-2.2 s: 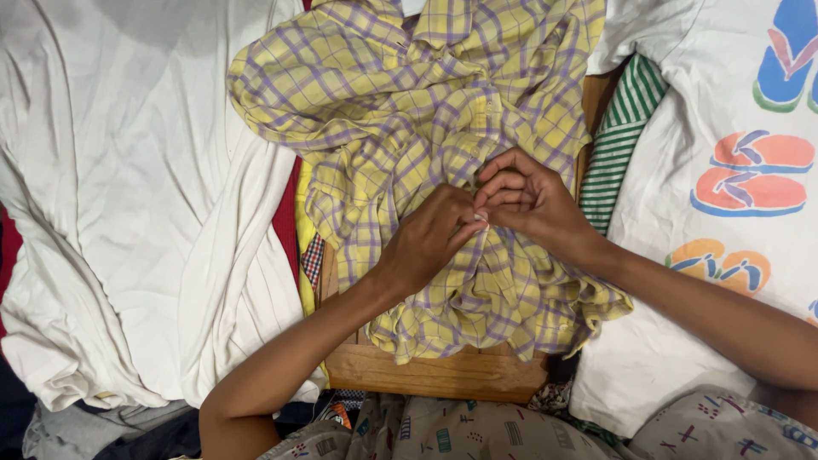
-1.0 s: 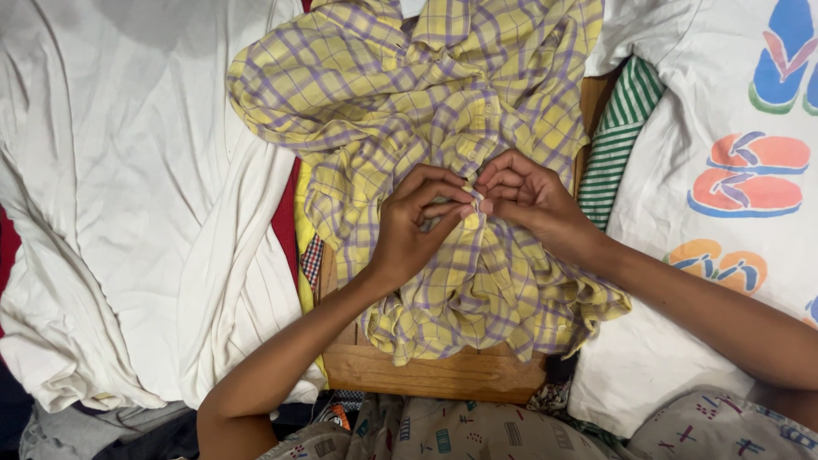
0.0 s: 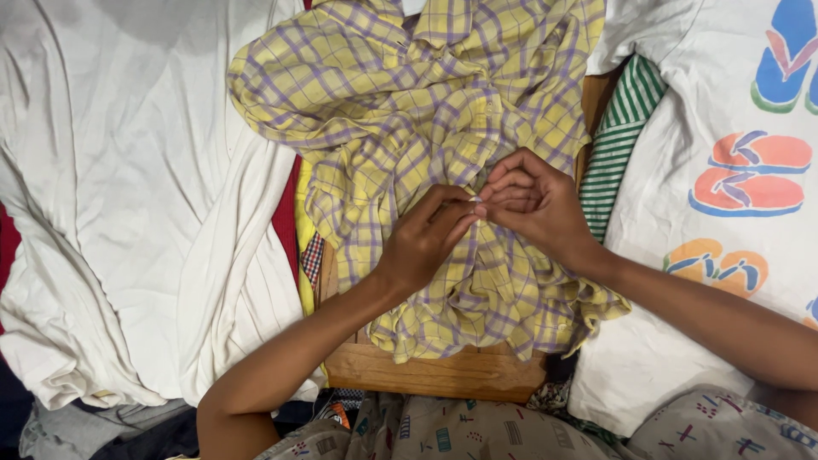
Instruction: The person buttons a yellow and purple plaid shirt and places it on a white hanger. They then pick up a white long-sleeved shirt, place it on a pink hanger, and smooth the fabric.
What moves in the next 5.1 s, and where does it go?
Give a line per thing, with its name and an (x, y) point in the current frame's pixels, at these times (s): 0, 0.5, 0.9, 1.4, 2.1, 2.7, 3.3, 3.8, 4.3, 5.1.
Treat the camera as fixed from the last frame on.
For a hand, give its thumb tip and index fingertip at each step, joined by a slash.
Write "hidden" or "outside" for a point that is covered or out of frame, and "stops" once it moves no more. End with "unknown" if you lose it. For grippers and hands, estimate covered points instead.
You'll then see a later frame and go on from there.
yellow and purple plaid shirt with white hanger: (447, 153) (447, 154) (448, 154) (447, 150) (450, 156) (453, 154) (448, 155) (441, 162) (444, 169) (429, 167)
left hand: (478, 213)/(477, 207) (481, 210)/(478, 204) (482, 214)/(475, 203) (469, 200)/(468, 189) (426, 175)/(420, 175) (461, 243)/(478, 249) (419, 219)/(407, 215) (352, 212)/(318, 235) (345, 268)/(355, 248) (261, 184)/(234, 180)
right hand: (480, 212)/(489, 177) (484, 204)/(494, 169) (487, 205)/(496, 169) (486, 200)/(497, 160) (500, 222)/(466, 211) (577, 119)/(588, 96) (524, 247)/(506, 209) (592, 275)/(532, 215) (713, 141)/(683, 94) (527, 348)/(505, 262)

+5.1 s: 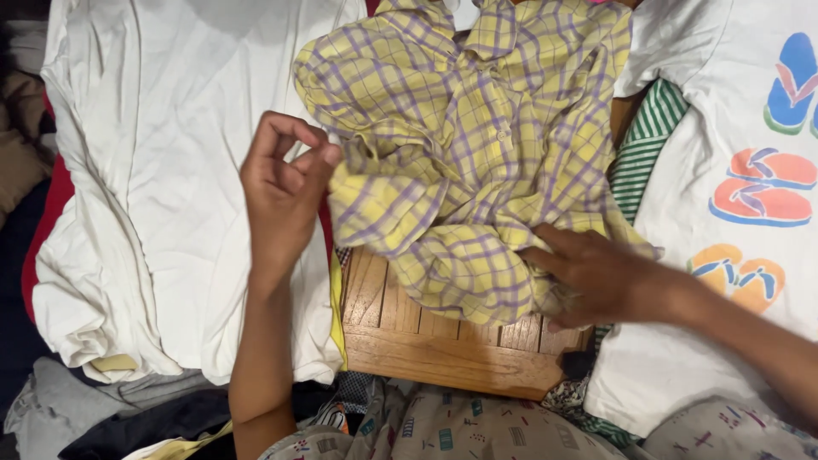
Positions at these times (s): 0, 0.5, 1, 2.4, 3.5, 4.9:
yellow and purple plaid shirt with white hanger: (479, 153) (488, 155) (495, 217) (467, 224) (467, 192) outside
left hand: (335, 147)/(311, 141) (388, 214)/(448, 167) (404, 271)/(429, 269) (387, 224)/(381, 196) (354, 196)/(343, 177) outside
right hand: (551, 338)/(532, 258) (585, 283)/(560, 234) (681, 282)/(644, 270) (544, 198)/(519, 148) (568, 134)/(561, 115) outside

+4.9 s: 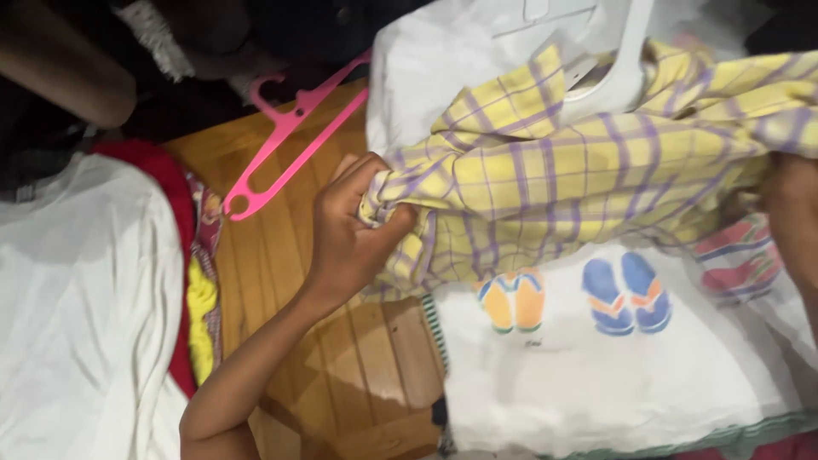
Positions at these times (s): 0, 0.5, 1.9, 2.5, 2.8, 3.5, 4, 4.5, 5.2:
yellow and purple plaid shirt with white hanger: (575, 172) (563, 65) (590, 155) (577, 179) (580, 184) (586, 240) (586, 238) (584, 246) (578, 249)
left hand: (407, 205)/(387, 212) (431, 51)/(418, 61) (540, 321)/(511, 294) (555, 350)/(541, 273) (598, 381)/(625, 340) (598, 415)/(595, 394) outside (556, 362)/(561, 345) (474, 327)/(443, 318)
right hand: (778, 151)/(755, 143) outside outside (748, 330)/(764, 281) (693, 316)/(668, 287) (746, 338)/(734, 311) (810, 330)/(792, 332) (782, 281)/(808, 276) outside

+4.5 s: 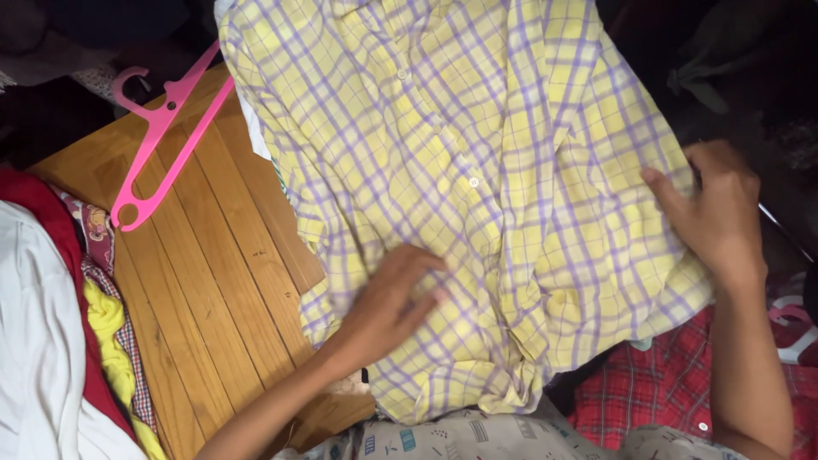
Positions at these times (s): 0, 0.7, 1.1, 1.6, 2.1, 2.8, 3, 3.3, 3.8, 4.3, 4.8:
yellow and purple plaid shirt with white hanger: (473, 179) (472, 183) (474, 182) (476, 186) (484, 190) (479, 184) (476, 187) (473, 185) (454, 154) (445, 121) (439, 118)
left hand: (441, 293)/(448, 276) (370, 278)/(347, 277) (352, 288)/(359, 304) (359, 315)/(366, 297) (334, 336)/(355, 304) (385, 386)/(343, 404) (377, 363)/(334, 391) (389, 260)/(373, 258) (366, 80)/(357, 55) outside outside
right hand: (648, 172)/(671, 162) (733, 176)/(766, 152) (711, 176)/(727, 141) (685, 185)/(685, 173) unknown

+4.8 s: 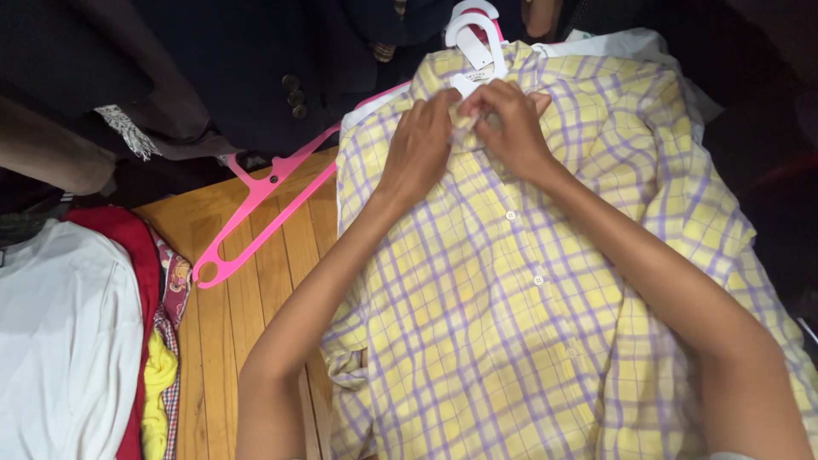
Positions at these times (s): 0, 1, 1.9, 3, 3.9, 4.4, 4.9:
yellow and purple plaid shirt with white hanger: (537, 271) (534, 270) (537, 265) (544, 278) (526, 288) (512, 322) (535, 297)
left hand: (438, 134)/(459, 104) (389, 110)/(394, 97) (417, 101)/(406, 84) (449, 124)/(457, 115) (367, 378)/(353, 373) (428, 453)/(412, 423) (419, 359)/(415, 341)
right hand: (479, 120)/(467, 114) (487, 82)/(466, 65) (616, 95)/(609, 75) (632, 109)/(637, 83) (515, 301)/(509, 269) (489, 355)/(467, 350) (508, 362)/(493, 318)

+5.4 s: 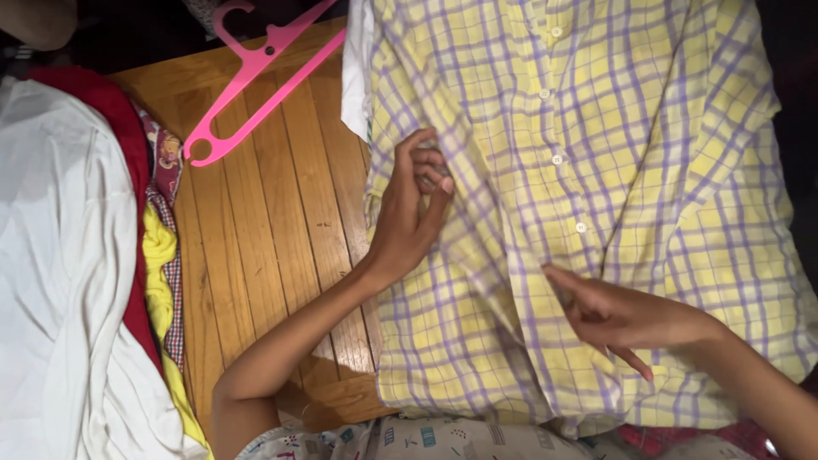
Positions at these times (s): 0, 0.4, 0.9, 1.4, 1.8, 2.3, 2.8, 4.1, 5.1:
yellow and purple plaid shirt with white hanger: (560, 172) (565, 178) (564, 172) (557, 172) (574, 170) (593, 172) (595, 185) (580, 222) (579, 221)
left hand: (450, 178)/(435, 134) (444, 142)/(436, 99) (395, 61)/outside outside (438, 46)/outside (641, 190)/(650, 152) (618, 274)/(623, 256) (497, 303)/(502, 293) (519, 292)/(514, 301)
right hand: (569, 329)/(534, 262) (580, 353)/(558, 357) (586, 312)/(542, 318) (635, 111)/(641, 100) (647, 161)/(707, 99) (617, 334)/(585, 336) (634, 267)/(632, 237) (518, 394)/(530, 376) (670, 294)/(674, 266)

